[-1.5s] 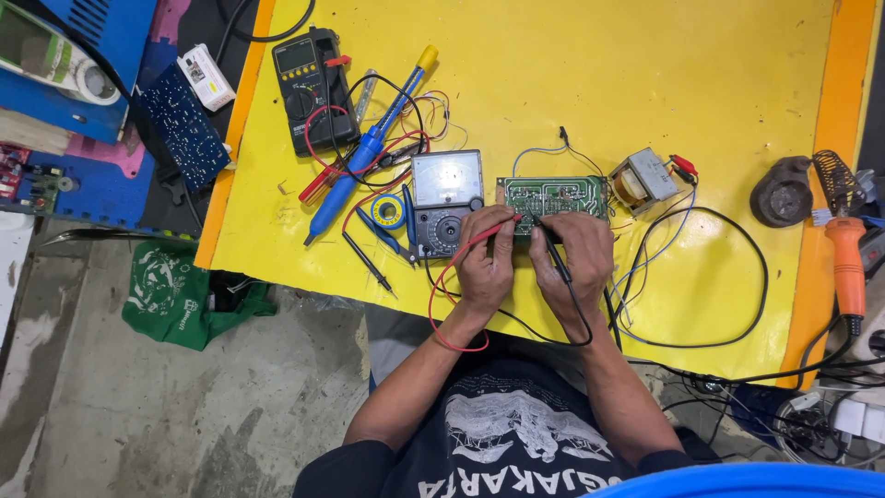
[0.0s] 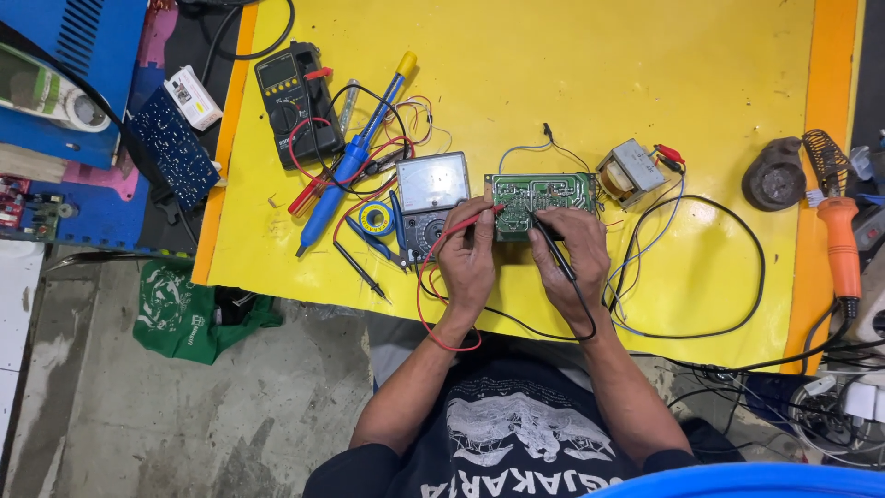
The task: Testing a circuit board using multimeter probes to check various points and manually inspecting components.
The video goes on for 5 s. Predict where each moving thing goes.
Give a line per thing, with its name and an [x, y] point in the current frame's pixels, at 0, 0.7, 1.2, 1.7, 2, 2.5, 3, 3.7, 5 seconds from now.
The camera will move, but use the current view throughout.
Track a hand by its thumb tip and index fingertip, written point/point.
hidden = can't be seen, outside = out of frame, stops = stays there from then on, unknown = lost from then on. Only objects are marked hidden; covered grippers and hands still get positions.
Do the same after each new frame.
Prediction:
left hand: [488, 213]/[493, 204] [485, 219]/[492, 212] [481, 222]/[490, 216] [486, 221]/[492, 217] [485, 221]/[492, 217] [486, 222]/[492, 217] [482, 219]/[489, 211] [481, 217]/[488, 209] [470, 219]/[480, 212]
right hand: [530, 228]/[539, 216] [521, 235]/[528, 226] [521, 235]/[527, 227] [519, 231]/[524, 222] stops

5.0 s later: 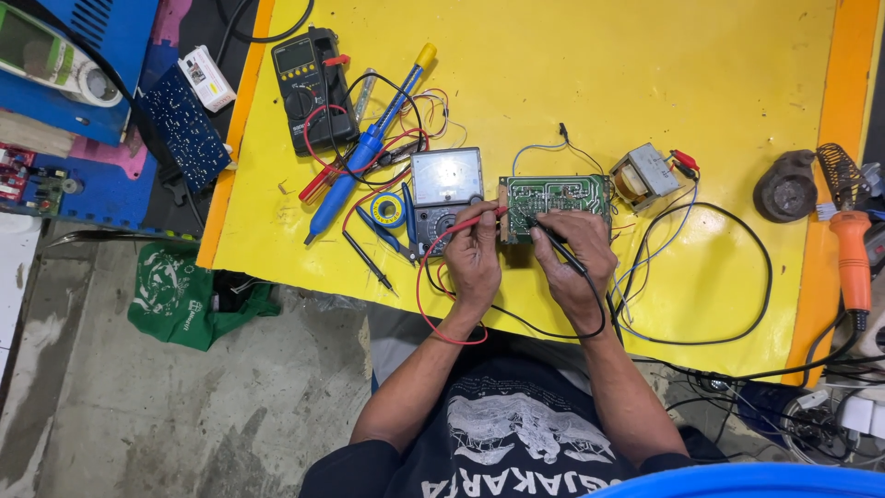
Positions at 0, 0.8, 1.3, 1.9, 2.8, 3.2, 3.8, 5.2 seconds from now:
red multimeter probe: [477, 220] [477, 219] [479, 214] [479, 213] [480, 214] [480, 210] [485, 208] [520, 201]
black multimeter probe: [563, 250] [561, 249] [561, 248] [560, 248] [560, 247] [562, 251] [608, 242] [604, 254]
left hand: [485, 213]/[495, 207] [486, 212]/[495, 206] [491, 207]/[501, 202] [491, 206]/[501, 203] [491, 208]/[502, 203] [491, 205]/[500, 197] [497, 201]/[509, 195] [530, 196]/[537, 188]
right hand: [532, 228]/[537, 218] [532, 227]/[537, 217] [531, 228]/[536, 219] [531, 226]/[536, 217] [531, 227]/[537, 218] [533, 229]/[538, 218] [594, 213]/[598, 196] [587, 221]/[595, 207]

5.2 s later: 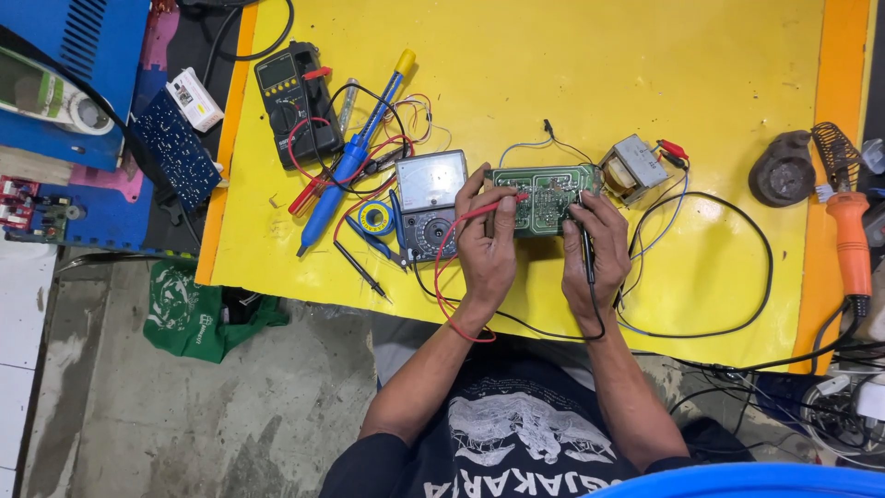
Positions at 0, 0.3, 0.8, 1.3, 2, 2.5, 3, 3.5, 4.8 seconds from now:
red multimeter probe: [496, 205] [493, 204] [499, 188] [503, 202] [498, 214] [498, 214] [497, 215] [497, 215] [486, 223]
left hand: [505, 199]/[513, 191] [506, 198]/[513, 190] [510, 183]/[517, 174] [517, 198]/[525, 190] [510, 210]/[519, 204] [509, 210]/[518, 205] [510, 211]/[518, 205] [510, 211]/[518, 205] [499, 217]/[505, 210]
right hand: [567, 220]/[574, 206] [567, 221]/[575, 207] [580, 218]/[593, 201] [566, 214]/[578, 203] [547, 223]/[552, 215] [548, 221]/[552, 214] [546, 221]/[552, 213] [548, 221]/[552, 212] [543, 231]/[548, 226]

